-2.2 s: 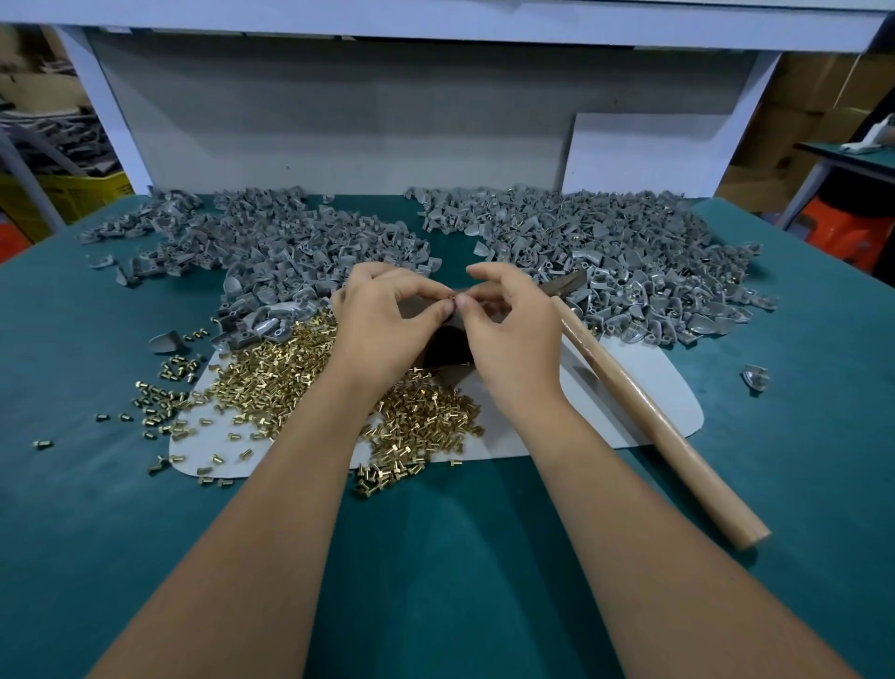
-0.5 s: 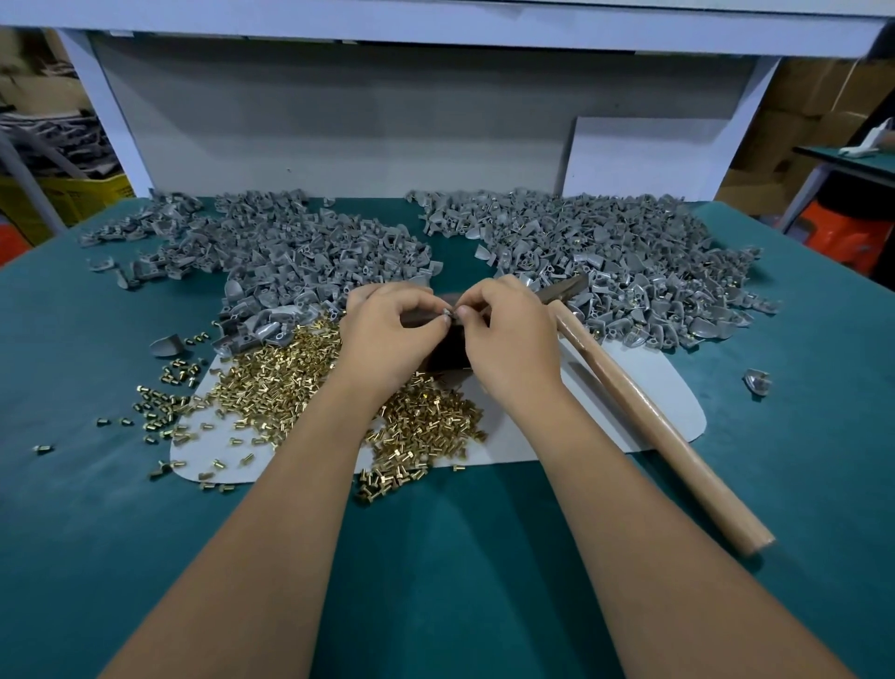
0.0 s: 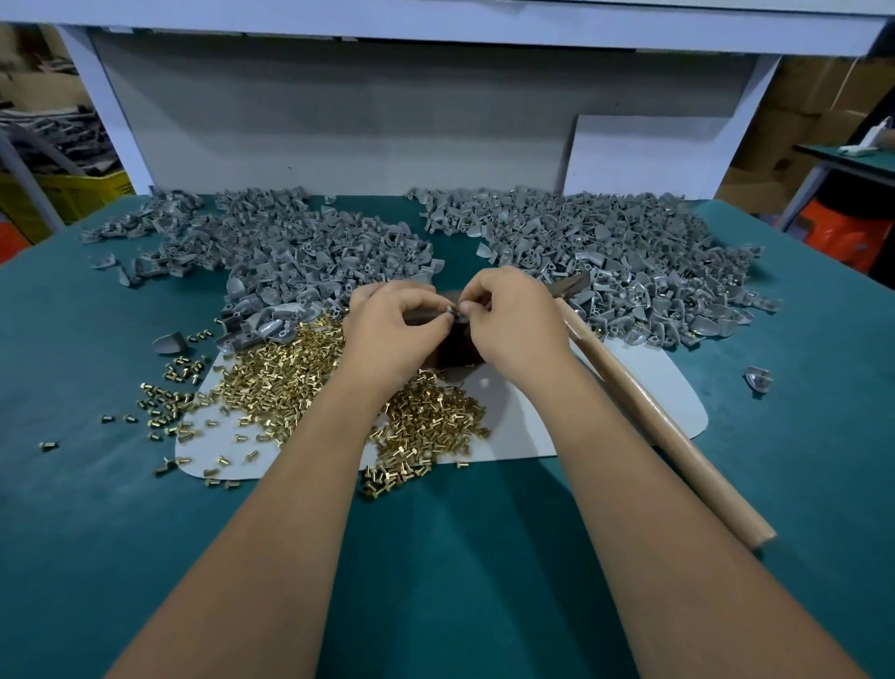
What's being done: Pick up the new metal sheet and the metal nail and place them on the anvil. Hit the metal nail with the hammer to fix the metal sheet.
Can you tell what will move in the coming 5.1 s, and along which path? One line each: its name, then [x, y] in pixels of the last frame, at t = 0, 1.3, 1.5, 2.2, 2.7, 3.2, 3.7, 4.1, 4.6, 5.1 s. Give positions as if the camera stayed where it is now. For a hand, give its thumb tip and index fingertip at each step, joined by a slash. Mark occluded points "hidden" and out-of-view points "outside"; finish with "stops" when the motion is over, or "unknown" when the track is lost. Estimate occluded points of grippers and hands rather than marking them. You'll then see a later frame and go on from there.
wooden-handled hammer: [640, 403] [640, 403] [640, 403] [640, 403] [640, 403] [640, 403] [640, 403] [636, 389] [616, 339] [614, 336]
right hand: [463, 298]/[457, 307] [462, 301]/[456, 306] [463, 301]/[458, 307] [471, 301]/[460, 305] [473, 291]/[459, 291] [461, 298]/[456, 308] [479, 297]/[470, 291] [599, 367]/[602, 356] [553, 296]/[548, 254] [551, 296]/[538, 247]

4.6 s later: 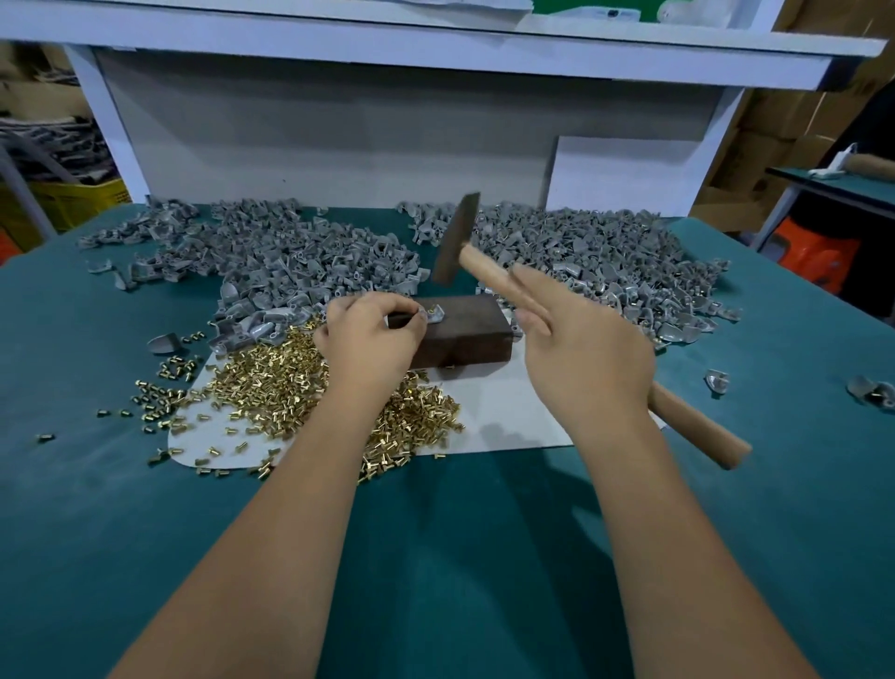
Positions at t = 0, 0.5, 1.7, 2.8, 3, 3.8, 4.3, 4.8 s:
wooden-handled hammer: [576, 339] [573, 336] [566, 343] [565, 348] [566, 343] [612, 385] [598, 396] hidden
small gray metal piece: [434, 315] [434, 313] [435, 312] [435, 312] [435, 312] [439, 317] [446, 320] [470, 296]
left hand: [424, 308]/[424, 310] [425, 308]/[423, 310] [423, 307]/[423, 317] [424, 305]/[425, 311] [425, 306]/[424, 312] [432, 312]/[438, 323] [438, 311]/[442, 314] [447, 315]/[450, 292]
right hand: [523, 302]/[519, 263] [521, 301]/[510, 256] [512, 312]/[496, 267] [513, 314]/[500, 264] [518, 305]/[508, 257] [582, 333]/[574, 322] [553, 349]/[562, 336] [472, 293]/[466, 274]

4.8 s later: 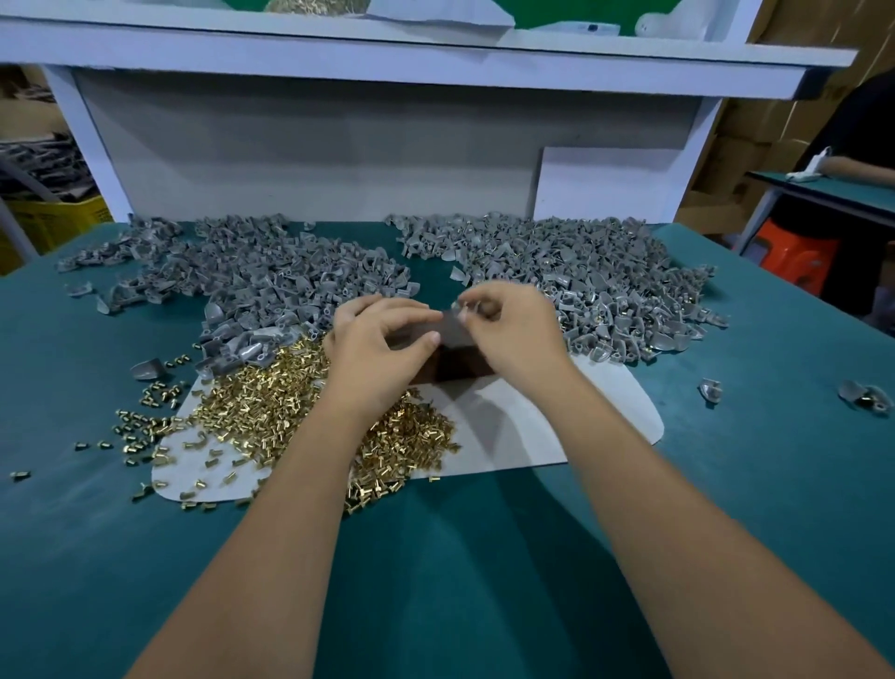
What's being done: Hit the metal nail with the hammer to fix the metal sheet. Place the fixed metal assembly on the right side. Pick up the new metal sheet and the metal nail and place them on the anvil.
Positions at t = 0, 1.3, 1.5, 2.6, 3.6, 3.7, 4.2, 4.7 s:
small brass nail: hidden hidden [343, 422] hidden hidden hidden [436, 331] hidden
left hand: [437, 330]/[440, 307] [278, 356]/[300, 326] [286, 335]/[306, 312] [425, 328]/[424, 318] [428, 330]/[428, 329] stops
right hand: [462, 306]/[456, 287] [332, 422]/[335, 410] [339, 416]/[342, 419] [454, 317]/[451, 288] [436, 325]/[433, 300] [436, 326]/[433, 308] [452, 308]/[439, 293] [434, 326]/[431, 330]

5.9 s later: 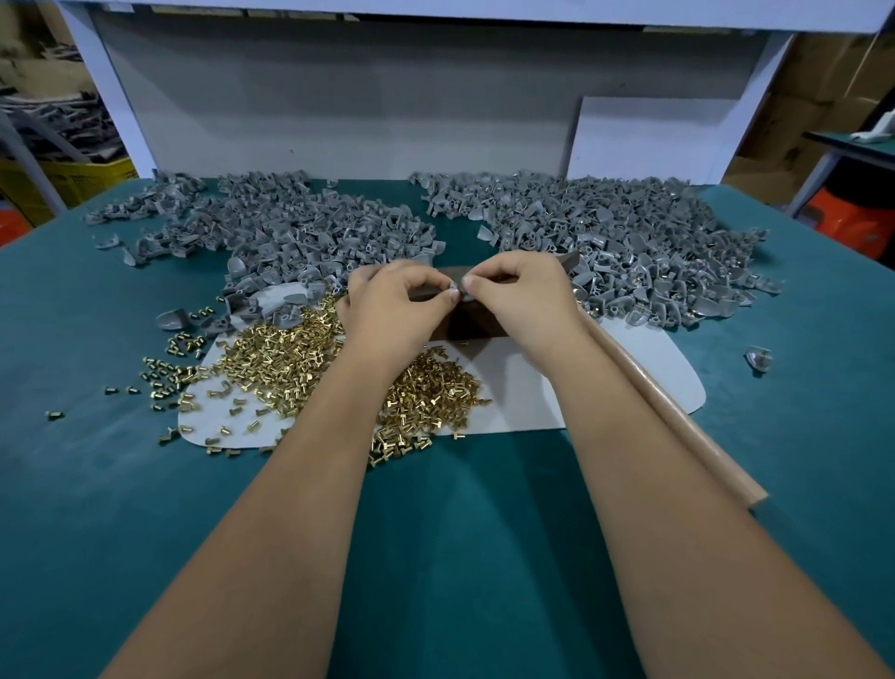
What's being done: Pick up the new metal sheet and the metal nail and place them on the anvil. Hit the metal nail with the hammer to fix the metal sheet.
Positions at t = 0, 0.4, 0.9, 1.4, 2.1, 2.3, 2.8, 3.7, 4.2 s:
wooden-handled hammer: [643, 382] [643, 382] [643, 382] [643, 382] [628, 371] [649, 312] [622, 323] [620, 308] [623, 331]
right hand: [464, 277]/[461, 280] [464, 278]/[461, 285] [464, 278]/[460, 287] [466, 282]/[456, 282] [581, 326]/[594, 332] [605, 268]/[621, 267] [553, 289]/[519, 232] [555, 281]/[520, 204] [555, 299]/[525, 236]

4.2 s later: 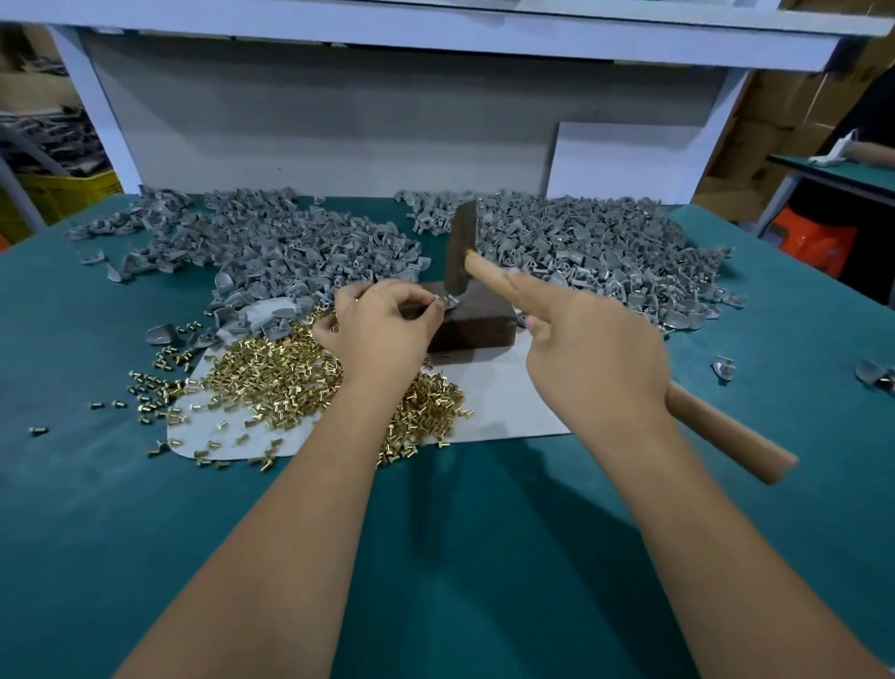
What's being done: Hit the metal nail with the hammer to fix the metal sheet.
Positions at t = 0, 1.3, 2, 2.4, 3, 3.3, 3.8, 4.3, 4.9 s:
wooden-handled hammer: [596, 343] [587, 339] [637, 383] [613, 394] [623, 398] [623, 398] [623, 398] [623, 400] [627, 326]
right hand: [534, 313]/[505, 255] [532, 319]/[514, 260] [598, 344]/[589, 328] [570, 347]/[570, 344] [443, 285]/[442, 300] [450, 282]/[451, 297] [453, 284]/[453, 300] [555, 289]/[568, 310] [589, 301]/[578, 246]

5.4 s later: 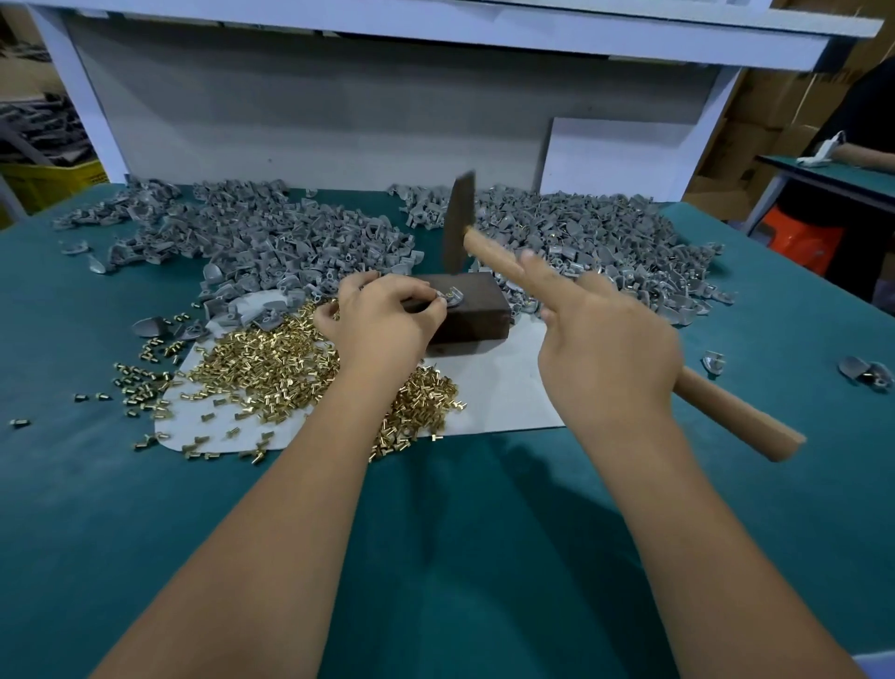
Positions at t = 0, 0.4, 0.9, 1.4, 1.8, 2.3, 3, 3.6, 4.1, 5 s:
wooden-handled hammer: [600, 323] [601, 328] [609, 282] [607, 323] [608, 290] [609, 367] [618, 325] [585, 314] [584, 326] [586, 317]
left hand: [440, 293]/[438, 303] [441, 294]/[441, 305] [440, 292]/[441, 296] [440, 291]/[439, 297] [439, 291]/[438, 298] [441, 286]/[454, 291] [431, 291]/[431, 301] [431, 293]/[425, 294] [428, 290]/[424, 291] [432, 290]/[431, 298]
right hand: [557, 307]/[526, 240] [556, 307]/[519, 239] [570, 284]/[552, 200] [562, 303]/[524, 230] [571, 258]/[571, 219] [576, 332]/[567, 323] [574, 283]/[586, 271] [533, 312]/[503, 242] [529, 293]/[498, 225] [531, 297]/[498, 230]

